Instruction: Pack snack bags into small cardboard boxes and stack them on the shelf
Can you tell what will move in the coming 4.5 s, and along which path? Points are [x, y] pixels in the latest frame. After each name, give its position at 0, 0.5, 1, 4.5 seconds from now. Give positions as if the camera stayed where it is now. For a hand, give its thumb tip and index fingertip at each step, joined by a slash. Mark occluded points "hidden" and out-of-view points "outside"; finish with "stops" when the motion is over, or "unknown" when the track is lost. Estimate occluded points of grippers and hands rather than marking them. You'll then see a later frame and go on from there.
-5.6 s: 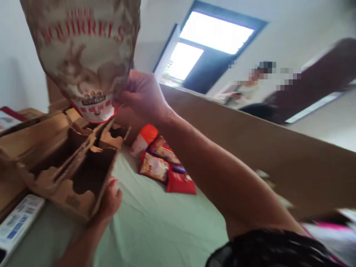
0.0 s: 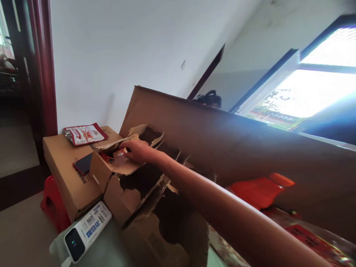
small cardboard box with barcode: hidden hidden [142, 207] outside
red-edged snack bag: hidden [115, 150] [245, 177] outside

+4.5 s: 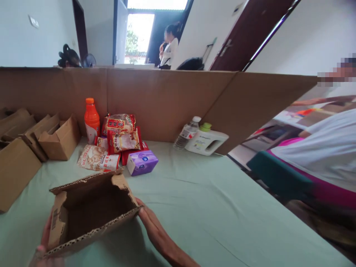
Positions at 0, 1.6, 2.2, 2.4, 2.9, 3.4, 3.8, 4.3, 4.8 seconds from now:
small cardboard box with barcode: [92, 211] [125, 195] [121, 196] [120, 196] [120, 197] [125, 196] [123, 196] [121, 197] [127, 197]
purple tissue pack: [142, 162] [193, 153] [115, 199] [116, 199] [122, 199] [122, 199] [122, 199] hidden hidden
right hand: [139, 205]/[127, 195] [170, 179]/[167, 158] [119, 204]/[116, 193] [123, 205]/[115, 188] [162, 242]/[146, 184] [152, 213]/[150, 205] [150, 195]/[154, 161] [143, 224]/[126, 190] [145, 220]/[127, 190]

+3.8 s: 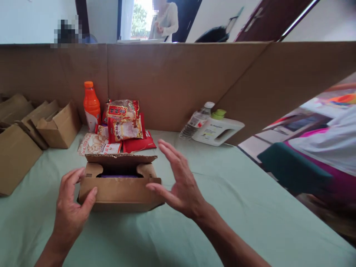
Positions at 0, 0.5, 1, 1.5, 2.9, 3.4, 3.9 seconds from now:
small cardboard box with barcode: [120, 185] [116, 186] [129, 188] [286, 167] hidden hidden hidden
small taped cardboard box: [60, 126] [60, 126] [60, 126] [60, 126] [60, 126] [62, 129] [63, 191]
left hand: [91, 186]/[84, 169] [92, 188]/[99, 179] [96, 184]/[99, 175] [121, 192]/[120, 181] [11, 178]/[5, 167] [58, 127]/[57, 125] [14, 196]/[18, 192]
right hand: [149, 186]/[156, 150] [140, 212]/[124, 180] [143, 209]/[125, 180] [279, 173]/[285, 157] unknown

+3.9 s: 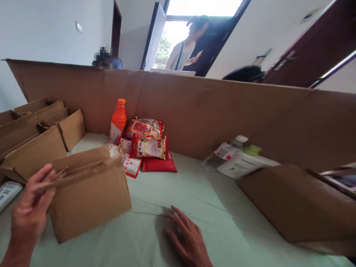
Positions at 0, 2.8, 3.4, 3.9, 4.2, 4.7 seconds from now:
small taped cardboard box: [89, 193] [144, 239] [140, 236] [146, 236] [141, 224] [149, 223]
clear and red snack bag: [145, 128] [210, 141] [157, 194] [124, 218] [139, 218] [139, 218]
left hand: [53, 187]/[56, 183] outside/[134, 235] [113, 251]/[108, 233] [99, 240]/[107, 246] [97, 238]/[104, 232] [116, 234]/[121, 221]
right hand: [166, 228]/[163, 217] [203, 177]/[221, 186] [182, 213]/[190, 234] [135, 225]/[131, 228] [187, 255]/[171, 231] outside/[155, 214]

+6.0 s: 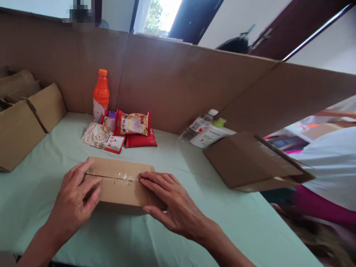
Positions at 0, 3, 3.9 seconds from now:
small taped cardboard box: [120, 185] hidden [300, 204]
small brown cardboard box: [19, 135] [90, 171] [120, 176]
left hand: [95, 185]/[100, 178] [42, 196]/[50, 193] [98, 188]/[97, 183]

